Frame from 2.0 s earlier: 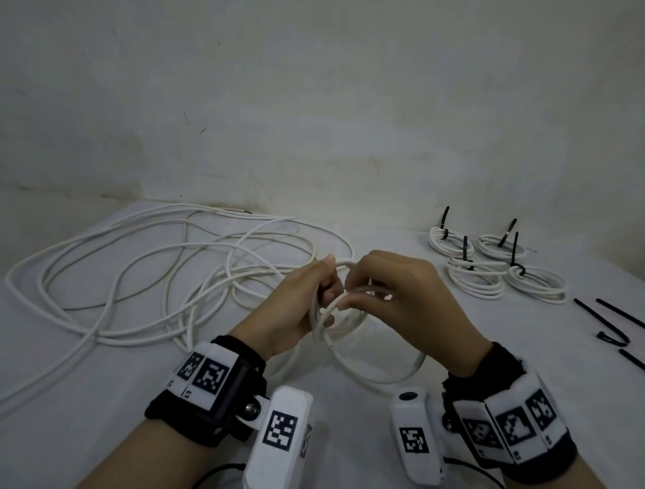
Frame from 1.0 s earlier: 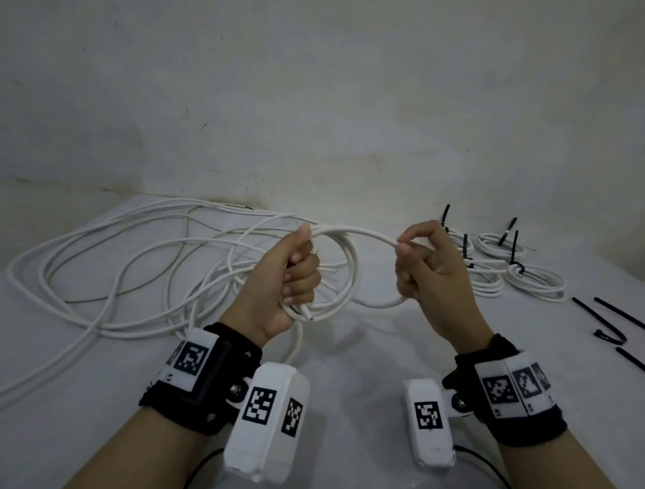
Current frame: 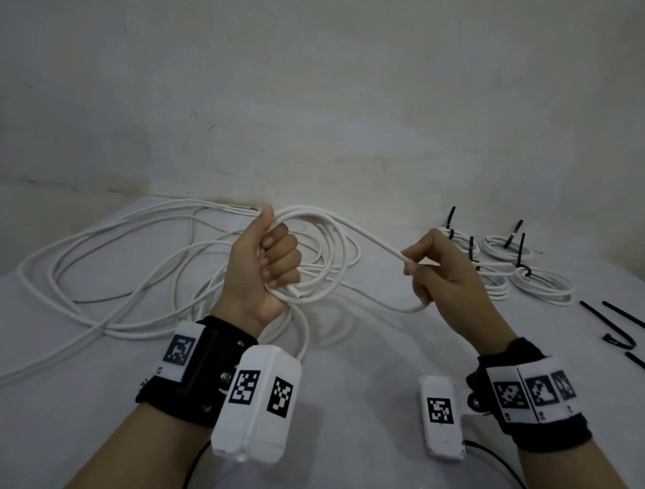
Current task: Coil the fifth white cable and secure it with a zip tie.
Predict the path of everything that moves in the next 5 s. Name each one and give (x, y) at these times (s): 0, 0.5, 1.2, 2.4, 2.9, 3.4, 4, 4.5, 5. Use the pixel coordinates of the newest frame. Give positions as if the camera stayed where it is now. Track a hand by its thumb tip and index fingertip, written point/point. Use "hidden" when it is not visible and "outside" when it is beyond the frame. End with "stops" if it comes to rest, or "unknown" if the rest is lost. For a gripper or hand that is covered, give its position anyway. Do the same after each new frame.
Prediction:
white cable: (307, 254) (283, 245) (343, 294) (352, 294) (354, 303) (362, 296) (368, 284) (312, 246) (294, 236)
left hand: (268, 208)/(264, 246) (239, 207)/(243, 242) (336, 240)/(331, 271) (346, 244)/(323, 276) (343, 242)/(345, 276) (339, 237)/(346, 274) (330, 233)/(327, 271) (266, 210)/(275, 242) (243, 206)/(255, 234)
right hand: (410, 266)/(410, 264) (396, 280)/(391, 280) (334, 321)/(337, 308) (361, 290)/(351, 237) (375, 284)/(353, 245) (376, 258)/(365, 242) (406, 244)/(386, 275) (433, 254)/(434, 251) (376, 308)/(367, 307)

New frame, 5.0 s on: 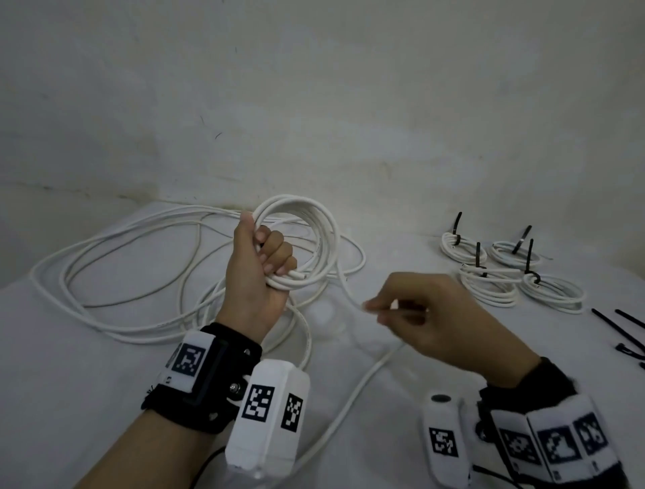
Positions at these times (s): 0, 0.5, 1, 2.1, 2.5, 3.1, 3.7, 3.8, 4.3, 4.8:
white cable: (296, 242) (293, 244) (289, 239) (352, 295) (326, 266) (344, 289) (340, 273) (344, 271) (341, 281) (318, 274)
left hand: (246, 213)/(258, 240) (252, 217)/(257, 244) (247, 214)/(251, 240) (342, 239)/(354, 273) (299, 220)/(294, 251) (341, 257)/(322, 272) (319, 236)/(306, 267) (321, 232)/(310, 263) (325, 232)/(312, 262) (301, 225)/(283, 257)
right hand: (378, 315)/(369, 314) (416, 290)/(392, 280) (412, 259)/(405, 253) (347, 265)/(362, 259) (392, 286)/(395, 281) (405, 242)/(410, 247) (350, 276)/(354, 238) (358, 269)/(358, 241) (360, 272)/(350, 246) (423, 244)/(415, 257)

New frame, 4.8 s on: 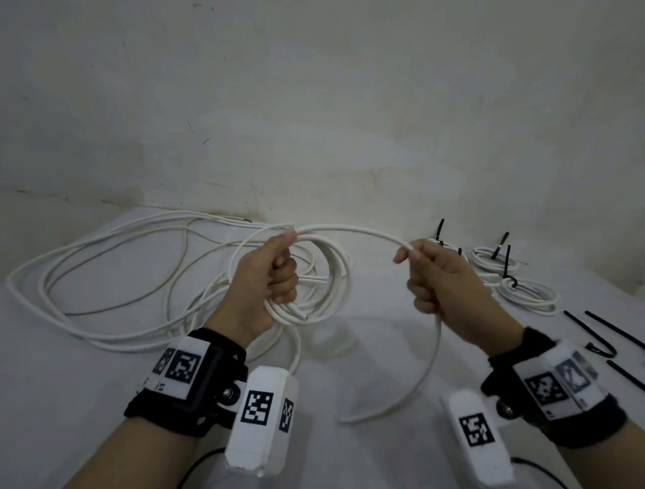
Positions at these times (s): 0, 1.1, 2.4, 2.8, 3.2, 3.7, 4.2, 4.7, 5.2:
white cable: (307, 279) (327, 297) (344, 322) (341, 321) (342, 319) (343, 312) (349, 317) (345, 318) (344, 312)
left hand: (292, 232)/(274, 263) (327, 242)/(344, 285) (351, 265)/(328, 295) (349, 254)/(325, 293) (352, 273)/(325, 291) (344, 264)/(321, 285) (357, 278)/(353, 301) (362, 286)/(353, 306) (333, 247)/(337, 286)
right hand: (408, 250)/(401, 263) (323, 317)/(324, 317) (359, 262)/(355, 278) (351, 257)/(346, 273) (355, 264)/(354, 279) (371, 269)/(350, 284) (365, 318)/(350, 294) (356, 319)/(349, 299) (348, 295)/(344, 283)

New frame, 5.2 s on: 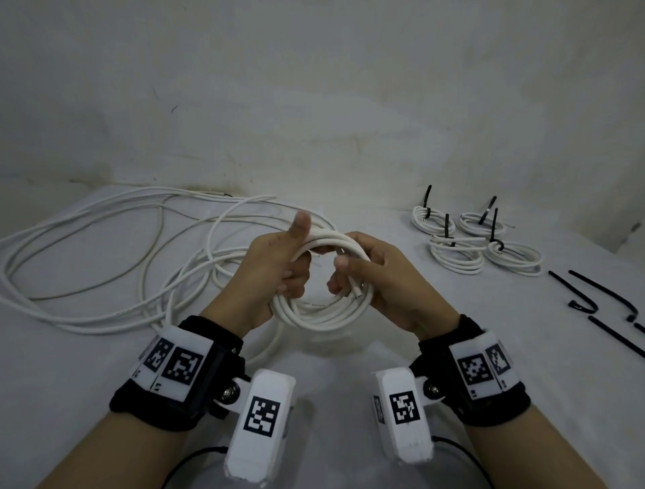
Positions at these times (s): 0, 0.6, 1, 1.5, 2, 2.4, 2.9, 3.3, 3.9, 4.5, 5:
white cable: (322, 280) (316, 287) (329, 271) (327, 269) (331, 274) (324, 271) (323, 268) (339, 269) (472, 274) (491, 325) (403, 327)
black zip tie: (620, 338) (620, 338) (620, 338) (620, 338) (620, 338) (620, 338) (620, 338) (620, 338) (620, 338) (625, 346) (424, 257)
left hand: (306, 211)/(314, 253) (302, 228)/(325, 248) (291, 206)/(312, 261) (300, 211)/(320, 251) (304, 216)/(321, 254) (296, 208)/(315, 250) (292, 208)/(311, 249) (315, 219)/(321, 264) (475, 214)/(493, 200) (491, 267)/(513, 270) (397, 272)/(419, 273)
right hand: (327, 263)/(323, 251) (332, 244)/(328, 256) (351, 231)/(339, 246) (342, 250)/(331, 235) (348, 302)/(333, 240) (336, 292)/(338, 232) (339, 233)/(325, 229) (362, 216)/(356, 242) (513, 225)/(485, 244) outside (425, 278)/(429, 273)

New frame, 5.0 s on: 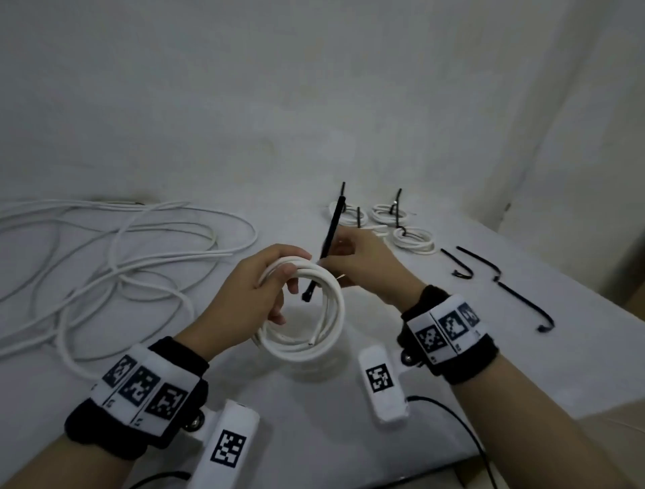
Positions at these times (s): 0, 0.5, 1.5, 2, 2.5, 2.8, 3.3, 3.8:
white cable: (299, 309) (245, 321) (233, 337) (240, 333) (237, 329) (238, 334) (232, 343) (237, 339)
black zip tie: (326, 246) (271, 262) (268, 265) (269, 268) (269, 272) (262, 275) (258, 288) (257, 296)
left hand: (291, 261)/(310, 259) (240, 285)/(266, 267) (252, 303)/(262, 279) (255, 298)/(249, 286) (246, 285)/(247, 284) (250, 285)/(252, 287) (253, 296)/(247, 302) (255, 292)/(251, 293)
right hand: (322, 264)/(326, 259) (260, 277)/(253, 280) (258, 268)/(256, 258) (258, 273)/(259, 265) (273, 250)/(282, 234) (266, 261)/(258, 255) (258, 272)/(248, 266) (248, 274)/(248, 271)

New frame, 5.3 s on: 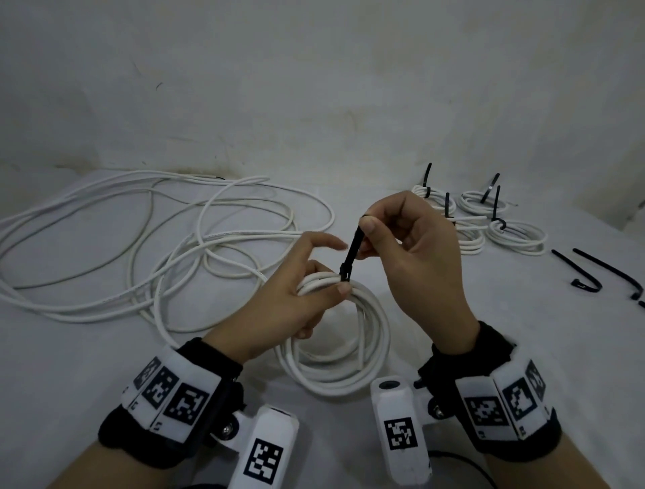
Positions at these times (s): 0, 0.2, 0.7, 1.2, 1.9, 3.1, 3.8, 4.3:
white cable: (334, 335) (334, 335) (320, 319) (321, 294) (335, 248) (344, 252) (342, 241) (359, 214)
black zip tie: (350, 259) (349, 260) (326, 250) (310, 227) (340, 176) (359, 187) (340, 175) (364, 153)
left hand: (353, 281)/(349, 251) (347, 271)/(347, 281) (323, 258)/(321, 269) (312, 239)/(315, 243) (336, 262)/(321, 269) (346, 308)/(320, 276) (317, 265)/(312, 245) (340, 222)/(342, 208)
right hand: (363, 216)/(366, 223) (360, 220)/(365, 226) (336, 229)/(345, 227) (337, 270)/(329, 262) (355, 259)/(343, 223) (374, 283)/(348, 234) (376, 224)/(351, 224) (416, 204)/(388, 225)

